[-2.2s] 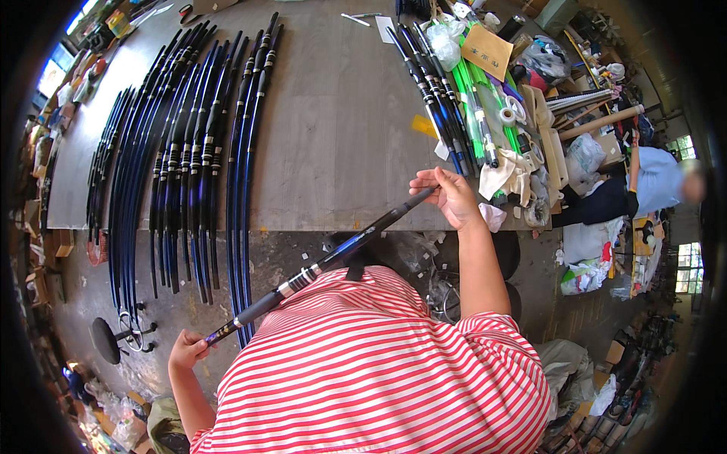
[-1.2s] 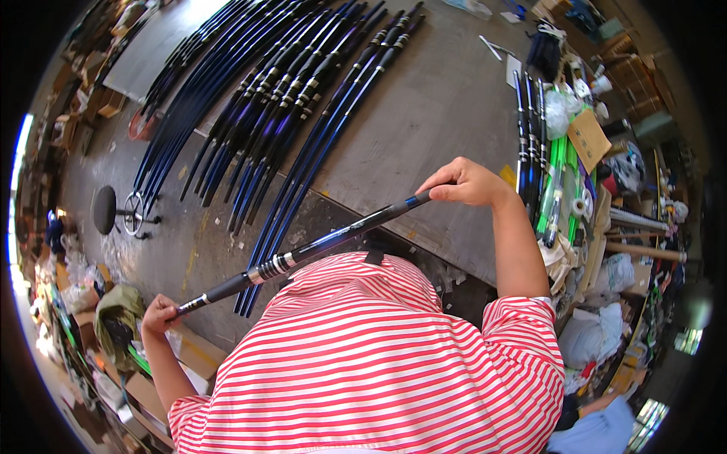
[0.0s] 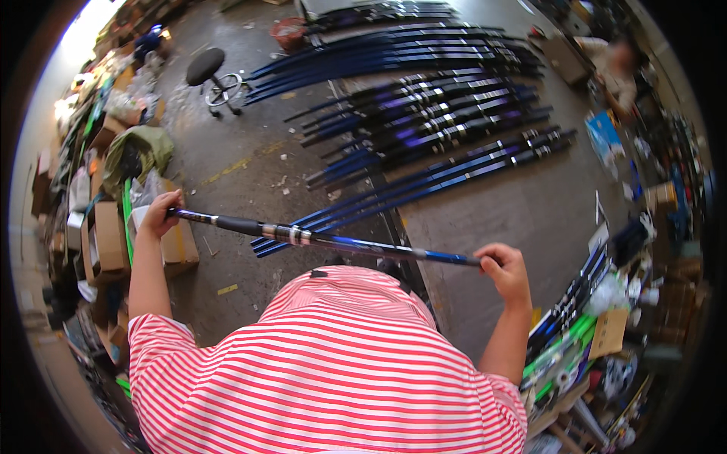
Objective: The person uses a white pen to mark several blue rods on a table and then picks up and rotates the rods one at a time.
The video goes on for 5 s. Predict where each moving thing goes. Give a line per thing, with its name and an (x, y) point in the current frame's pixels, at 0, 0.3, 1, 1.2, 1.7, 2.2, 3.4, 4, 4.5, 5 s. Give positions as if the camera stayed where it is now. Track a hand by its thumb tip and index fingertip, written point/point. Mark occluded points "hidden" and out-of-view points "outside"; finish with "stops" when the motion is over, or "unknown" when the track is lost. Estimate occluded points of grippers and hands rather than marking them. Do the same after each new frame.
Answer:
blue and black telescopic fishing rod: (324, 241) (333, 240) (369, 264) (376, 271) (369, 287) (347, 242) (391, 238) (443, 280) (451, 280) (489, 297)
plastic-lined cup: (487, 439) (487, 439) (487, 439) (487, 439) (487, 439) (487, 439) (487, 439) (486, 441) (487, 449) (459, 428)
left hand: (175, 189)/(175, 200) (191, 194)/(189, 206) (223, 230)/(219, 244) (229, 233)/(222, 247) (224, 233)/(218, 243) (205, 261)/(195, 274) (230, 270)/(223, 285) (261, 347)/(258, 357) (348, 322)/(333, 334) (431, 380)/(442, 377)
right hand: (480, 260)/(478, 256) (493, 246)/(492, 259) (525, 252)/(521, 274) (528, 263)/(523, 285) (529, 304)/(516, 321) (416, 325)/(416, 322) (452, 436)/(453, 453) (480, 429)/(487, 451) (478, 435)/outside (437, 419)/(486, 433)

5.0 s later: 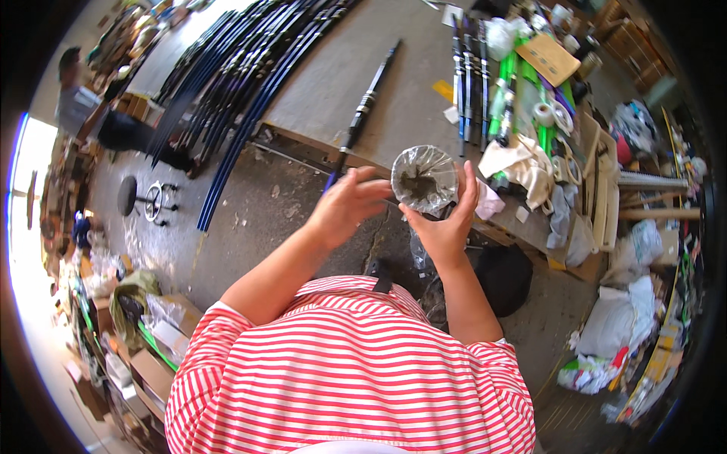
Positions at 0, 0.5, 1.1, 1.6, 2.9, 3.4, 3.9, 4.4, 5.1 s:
plastic-lined cup: (425, 180) (326, 178) (155, 150) (131, 142) (129, 123) (132, 116) (136, 99) (156, 79) (152, 79)
left hand: (350, 171)/(377, 172) (289, 180)/(326, 176) (176, 315)/(182, 307) (165, 334)/(169, 328) (118, 288)/(122, 284) (115, 271)/(119, 268) (109, 235)/(111, 232) (100, 218)/(104, 215) (114, 196)/(112, 202)
right hand: (407, 205)/(469, 164) (325, 207)/(365, 148) (162, 168)/(163, 122) (132, 156)/(135, 125) (129, 133)/(135, 110) (133, 126)/(139, 103) (138, 107)/(145, 86) (157, 88)/(166, 71) (127, 177)/(133, 179)

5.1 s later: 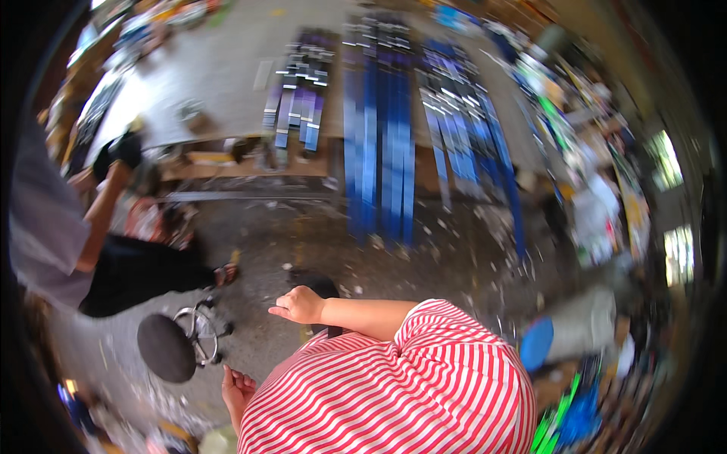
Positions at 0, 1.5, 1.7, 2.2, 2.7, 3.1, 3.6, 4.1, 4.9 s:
blue and black telescopic fishing rod: (542, 153) (542, 153) (542, 160) (542, 155) (557, 176) (552, 202) (557, 194) (555, 191) (549, 196)
left hand: (222, 366)/(233, 378) (549, 218)/(543, 226) (542, 212)/(551, 220) (543, 203)/(542, 206) (556, 252)/(554, 260) (531, 314)/(532, 317) (524, 334)/(529, 334) (521, 330)/(525, 331) (513, 321)/(521, 327)
right hand: (274, 310)/(288, 308) (563, 289)/(561, 299) (571, 269)/(569, 278) (558, 188)/(559, 195) (559, 136)/(549, 138) (553, 148)/(548, 150) (555, 150)/(551, 151) (558, 150)/(554, 150) (558, 152)/(553, 157)

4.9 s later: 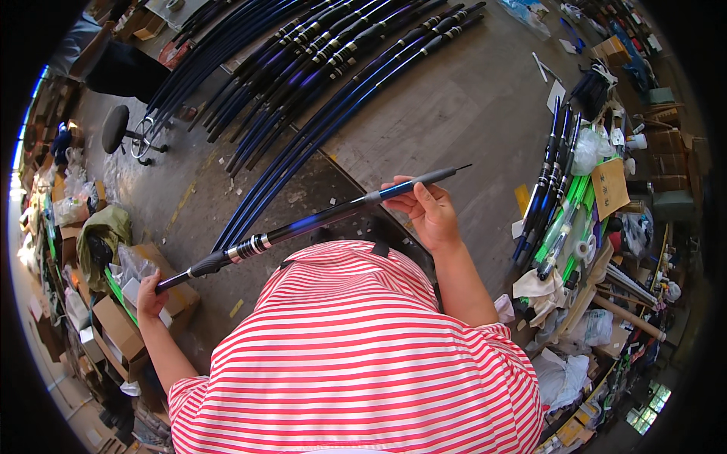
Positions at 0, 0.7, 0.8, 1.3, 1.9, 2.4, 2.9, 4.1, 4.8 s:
blue and black telescopic fishing rod: (307, 224) (307, 229) (303, 238) (296, 239) (510, 205) (504, 154) stops
blue and black telescopic fishing rod: (335, 128) (335, 128) (335, 128) (335, 128) (335, 128) (323, 140) (337, 133) (395, 103) (340, 63)
left hand: (155, 269)/(156, 284) (147, 263)/(151, 273) (141, 259)/(146, 269) (140, 179)/(145, 192) (257, 228)/(248, 222) (248, 260)/(241, 252) (236, 265)/(233, 267) (259, 279)/(266, 287) (240, 207)/(247, 240)
right hand: (424, 181)/(399, 178) (418, 206)/(406, 187) (469, 204)/(441, 171) (431, 270)/(422, 261) (483, 301)/(482, 293) (494, 276)/(502, 273) (395, 76)/(386, 80) (480, 25)/(456, 35) (325, 126)/(312, 99)

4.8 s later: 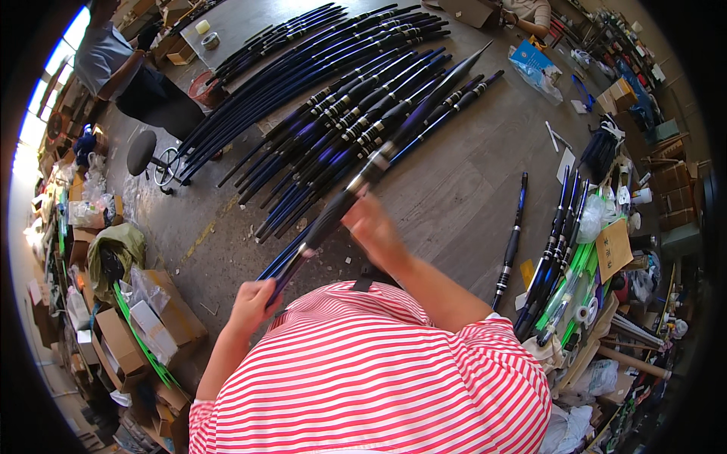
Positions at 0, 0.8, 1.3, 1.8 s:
blue and black telescopic fishing rod: (373, 169) (310, 260) (312, 267) (315, 269)
left hand: (272, 279)/(276, 307) (223, 355)/(230, 373) (214, 363)/(223, 378) (216, 364)/(224, 377)
right hand: (356, 226)/(344, 194) (394, 182)/(387, 177) (426, 165)/(422, 162) (429, 163)/(425, 171)

